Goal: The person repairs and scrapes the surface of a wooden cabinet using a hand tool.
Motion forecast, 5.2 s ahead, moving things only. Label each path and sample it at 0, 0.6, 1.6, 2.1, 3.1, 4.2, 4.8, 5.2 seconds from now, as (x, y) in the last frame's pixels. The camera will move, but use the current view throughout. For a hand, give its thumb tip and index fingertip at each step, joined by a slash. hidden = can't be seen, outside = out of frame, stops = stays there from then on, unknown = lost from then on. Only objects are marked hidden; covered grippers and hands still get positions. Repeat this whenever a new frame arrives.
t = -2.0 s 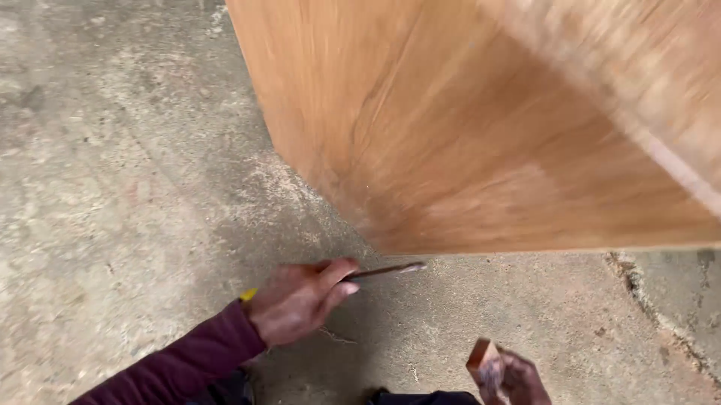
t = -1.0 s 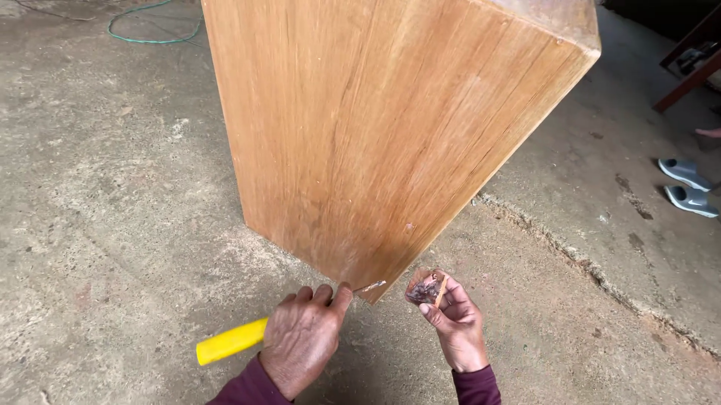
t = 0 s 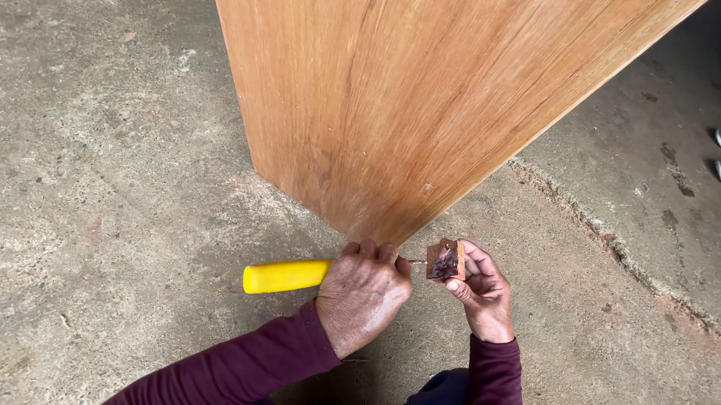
yellow-handled chisel: (288, 276) (298, 274) (295, 283) (276, 270) (369, 294) (372, 280) (366, 287) (375, 274)
small wooden block with filler paste: (445, 261) (441, 264) (439, 270) (465, 258) (525, 281) (522, 278) (518, 274) (515, 273)
left hand: (388, 282)/(385, 272) (399, 279)/(390, 273) (395, 288)/(390, 284) (384, 269)/(386, 271) (415, 241)/(415, 219) (419, 229)/(420, 207) (408, 241)/(410, 219) (417, 232)/(417, 213)
right hand: (448, 280)/(461, 242) (447, 285)/(454, 244) (442, 289)/(450, 249) (468, 273)/(479, 241) (537, 296)/(541, 270) (534, 292)/(537, 266) (529, 288)/(533, 263) (527, 286)/(530, 263)

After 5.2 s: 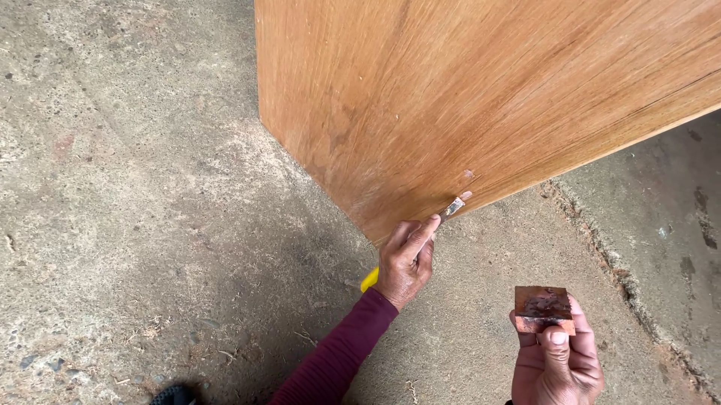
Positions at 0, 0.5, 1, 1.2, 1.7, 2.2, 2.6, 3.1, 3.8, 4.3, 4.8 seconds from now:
yellow-handled chisel: (371, 279) (370, 267) (353, 297) (360, 294) (360, 297) (360, 290) (355, 300) (366, 288) stops
small wooden block with filler paste: (543, 308) (541, 302) (532, 298) (527, 296) (531, 299) stops
left hand: (429, 237)/(435, 215) (422, 237)/(434, 213) (426, 248)/(432, 215) (436, 249)/(442, 211) (427, 254)/(436, 217) (430, 248)/(439, 211) (426, 250)/(434, 220) (436, 242)/(446, 208) stops
right hand: (559, 329)/(563, 299) (557, 323)/(562, 294) (545, 316)/(554, 290) (541, 313)/(549, 286) (544, 318)/(552, 290) (547, 318)/(554, 290) (545, 317)/(555, 290) (544, 313)/(553, 288) (551, 318)/(560, 291) (548, 316)/(558, 289) (546, 315)/(555, 288)

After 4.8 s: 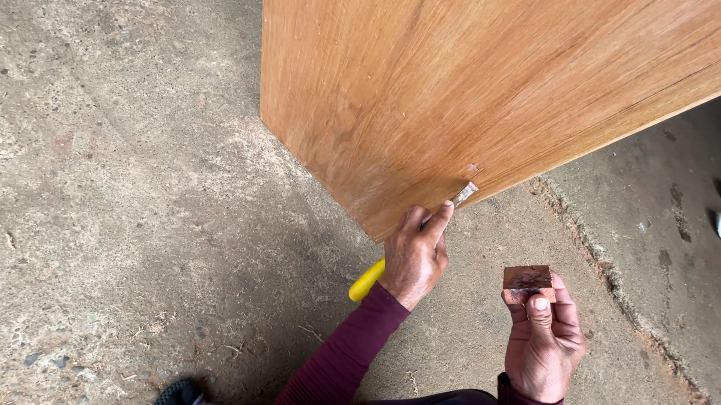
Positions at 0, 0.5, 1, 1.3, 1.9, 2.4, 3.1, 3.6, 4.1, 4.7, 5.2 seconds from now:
yellow-handled chisel: (367, 280) (362, 286) (362, 287) (363, 282) (366, 258) (371, 260) (361, 270) (368, 274) (371, 272) (372, 252) (362, 273)
left hand: (439, 233)/(448, 201) (427, 243)/(435, 213) (424, 242)/(432, 214) (424, 232)/(423, 206) (423, 236)/(437, 211) (423, 233)/(438, 207) (416, 236)/(424, 209) (421, 241)/(437, 207) (424, 238)/(436, 203) (421, 229)/(436, 203) (413, 239)/(424, 213)

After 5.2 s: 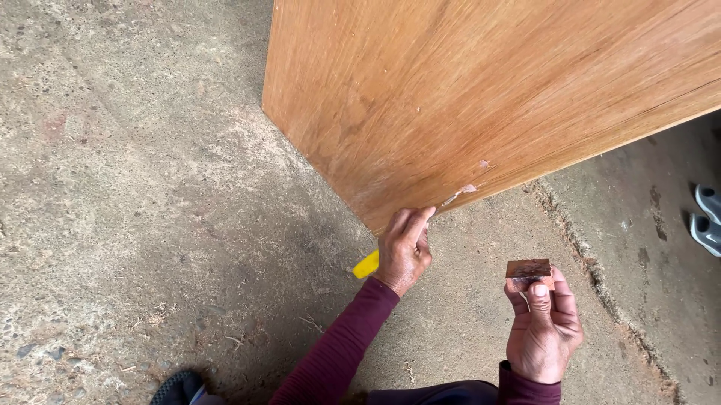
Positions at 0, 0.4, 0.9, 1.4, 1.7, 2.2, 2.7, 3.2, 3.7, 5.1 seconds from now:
yellow-handled chisel: (367, 264) (398, 245) (361, 274) (363, 269) (364, 266) (367, 268) (379, 303) (398, 256) (354, 256) (361, 261)
left hand: (418, 230)/(430, 205) (433, 233)/(441, 200) (433, 233)/(438, 200) (433, 235)/(438, 198) (436, 228)/(442, 193) (439, 230)/(445, 195) (412, 231)/(411, 231) (414, 236)/(417, 220) (419, 227)/(432, 203) (420, 228)/(432, 205)

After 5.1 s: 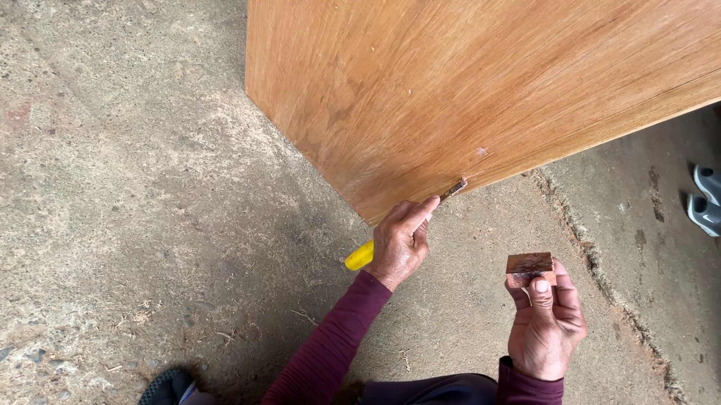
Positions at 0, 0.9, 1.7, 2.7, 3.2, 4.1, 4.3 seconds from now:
yellow-handled chisel: (360, 255) (370, 256) (357, 272) (368, 258) (371, 259) (364, 273) (377, 266)
left hand: (422, 220)/(436, 197) (416, 215)/(436, 196) (426, 222)/(433, 200) (435, 219)/(446, 191) (444, 216)/(453, 185) (433, 233)/(442, 199) (451, 231)/(458, 194)

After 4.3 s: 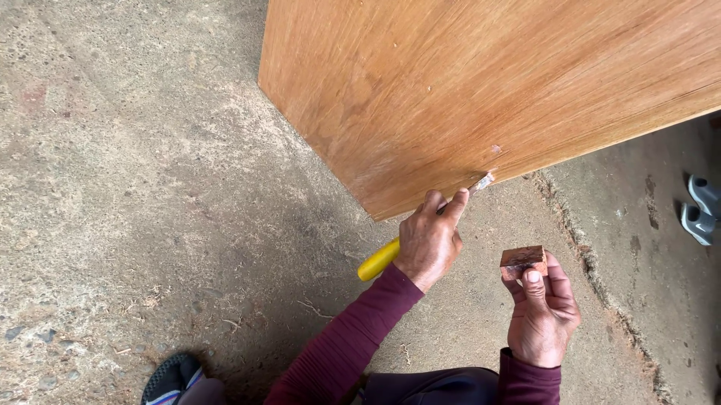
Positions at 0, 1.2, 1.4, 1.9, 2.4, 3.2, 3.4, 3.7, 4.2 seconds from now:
yellow-handled chisel: (380, 260) (349, 255) (348, 270) (356, 275) (355, 276) (334, 276) (340, 268) (360, 260) (373, 257)
left hand: (452, 228)/(460, 192) (444, 262)/(470, 239) (453, 279)/(466, 250) (462, 279)/(458, 274) (463, 281)/(458, 275) (432, 262)/(449, 247) (418, 238)/(429, 208) (427, 225)/(436, 191) (438, 222)/(447, 188)
right hand: (534, 272)/(540, 251) (554, 289)/(539, 245) (545, 282)/(536, 244) (539, 280)/(527, 243) (528, 280)/(525, 244) (534, 264)/(529, 241) (549, 265)/(543, 255) stops

